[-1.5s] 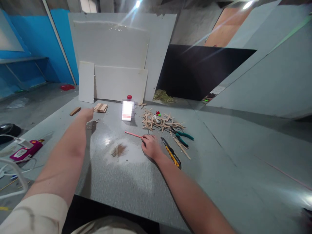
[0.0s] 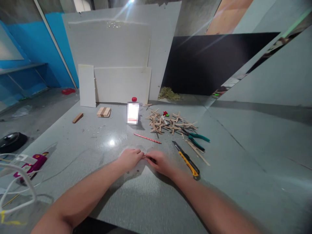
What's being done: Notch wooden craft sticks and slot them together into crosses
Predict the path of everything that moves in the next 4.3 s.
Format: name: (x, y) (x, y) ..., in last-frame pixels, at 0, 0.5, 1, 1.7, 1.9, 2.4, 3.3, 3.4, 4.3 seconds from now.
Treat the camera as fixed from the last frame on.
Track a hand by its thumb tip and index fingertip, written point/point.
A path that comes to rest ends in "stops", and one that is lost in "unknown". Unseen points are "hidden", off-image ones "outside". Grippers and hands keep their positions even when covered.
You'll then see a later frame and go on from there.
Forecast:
wooden craft stick: (145, 157) (145, 152) (147, 146) (143, 152) (141, 154) (141, 154) (140, 153) (140, 152) (142, 156)
left hand: (142, 162)/(141, 156) (140, 156)/(140, 150) (139, 160)/(139, 156) (138, 162)/(139, 156) (135, 156)/(138, 153) (137, 158)/(137, 153) (127, 142)/(125, 137) (129, 146)/(127, 141) (141, 161)/(141, 159)
right hand: (145, 159)/(147, 163) (150, 154)/(149, 157) (153, 149)/(152, 151) (150, 154)/(147, 153) (146, 161)/(142, 161) (145, 163)/(142, 165) unknown

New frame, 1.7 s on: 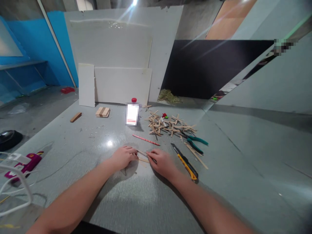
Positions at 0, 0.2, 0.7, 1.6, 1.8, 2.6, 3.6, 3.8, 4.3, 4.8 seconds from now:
pink pencil: (146, 140) (146, 140) (146, 140) (146, 140) (146, 140) (146, 140) (146, 140) (146, 140) (146, 140) (151, 145)
small clear set square: (123, 162) (123, 162) (123, 162) (123, 162) (123, 162) hidden (128, 160) stops
wooden craft stick: (142, 153) (139, 156) (139, 156) (139, 154) (138, 154) (141, 158) (141, 160) (141, 159) (142, 163) (142, 163)
left hand: (136, 163)/(138, 157) (134, 158)/(136, 155) (135, 160)/(135, 154) (125, 143)/(124, 138) (128, 147)/(126, 142) (139, 163)/(140, 160) (124, 167)/(122, 154) (124, 172)/(124, 158) (123, 170)/(125, 160) (124, 165)/(125, 158)
right hand: (148, 156)/(145, 155) (145, 162)/(140, 163) (143, 165)/(140, 167) unknown

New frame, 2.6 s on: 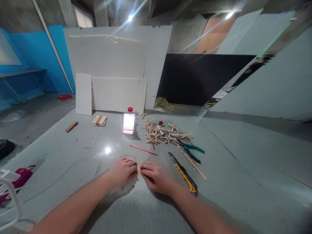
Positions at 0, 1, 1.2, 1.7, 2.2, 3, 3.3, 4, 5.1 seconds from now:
pink pencil: (143, 150) (143, 150) (143, 150) (143, 150) (149, 156) (164, 199) (164, 200) (160, 207) (156, 186)
small clear set square: hidden (125, 172) (126, 173) (126, 171) (126, 171) (138, 175) (139, 176) (138, 174) (141, 168)
wooden craft stick: (138, 169) (139, 172) (138, 171) (140, 175) (140, 175) (140, 175) (141, 175) (140, 172) (143, 166)
left hand: (137, 175)/(137, 172) (122, 180)/(119, 166) (122, 185)/(121, 170) (120, 183)/(123, 172) (121, 177)/(122, 170) (139, 181)/(137, 178) (139, 182)/(139, 170) (139, 180)/(138, 170) (141, 174)/(143, 168)

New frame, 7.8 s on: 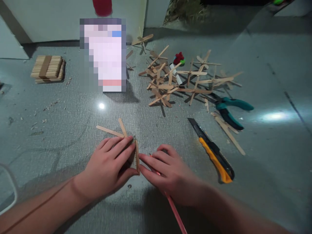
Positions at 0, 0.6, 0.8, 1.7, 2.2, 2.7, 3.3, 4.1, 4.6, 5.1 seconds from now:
pink pencil: (172, 203) (176, 203) (188, 199) (199, 197) (180, 201) (225, 180) (191, 184) (191, 182) stops
right hand: (148, 170)/(139, 167) (151, 171)/(140, 169) (155, 160)/(147, 164) (157, 157)/(151, 161) (150, 161)/(141, 164) (157, 157)/(161, 163) (145, 158)/(155, 168) stops

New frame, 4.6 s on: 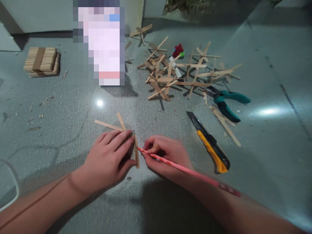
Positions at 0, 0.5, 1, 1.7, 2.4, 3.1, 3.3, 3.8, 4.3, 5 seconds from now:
pink pencil: (188, 171) (188, 170) (188, 169) (190, 168) (189, 168) (188, 165) (188, 164) (189, 166) stops

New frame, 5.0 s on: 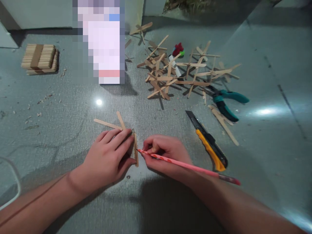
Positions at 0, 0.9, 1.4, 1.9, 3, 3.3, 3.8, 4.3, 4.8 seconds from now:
pink pencil: (188, 166) (184, 183) (168, 187) (169, 189) (170, 184) (171, 183) (190, 174) (194, 149) (191, 152)
small clear set square: (133, 150) (133, 149) (133, 150) (132, 143) (137, 153) stops
left hand: (135, 156)/(134, 138) (135, 157)/(134, 137) (135, 157)/(135, 138) (136, 161)/(137, 155) (138, 164)/(137, 152) (139, 165)/(138, 152) (137, 162)/(137, 151) stops
right hand: (144, 152)/(156, 160) (150, 148)/(143, 154) (144, 154)/(137, 158) (143, 155)/(136, 157) (149, 151)/(140, 153) (150, 151)/(139, 152) (150, 144)/(146, 147) (146, 143)/(151, 149) (145, 146)/(150, 153)

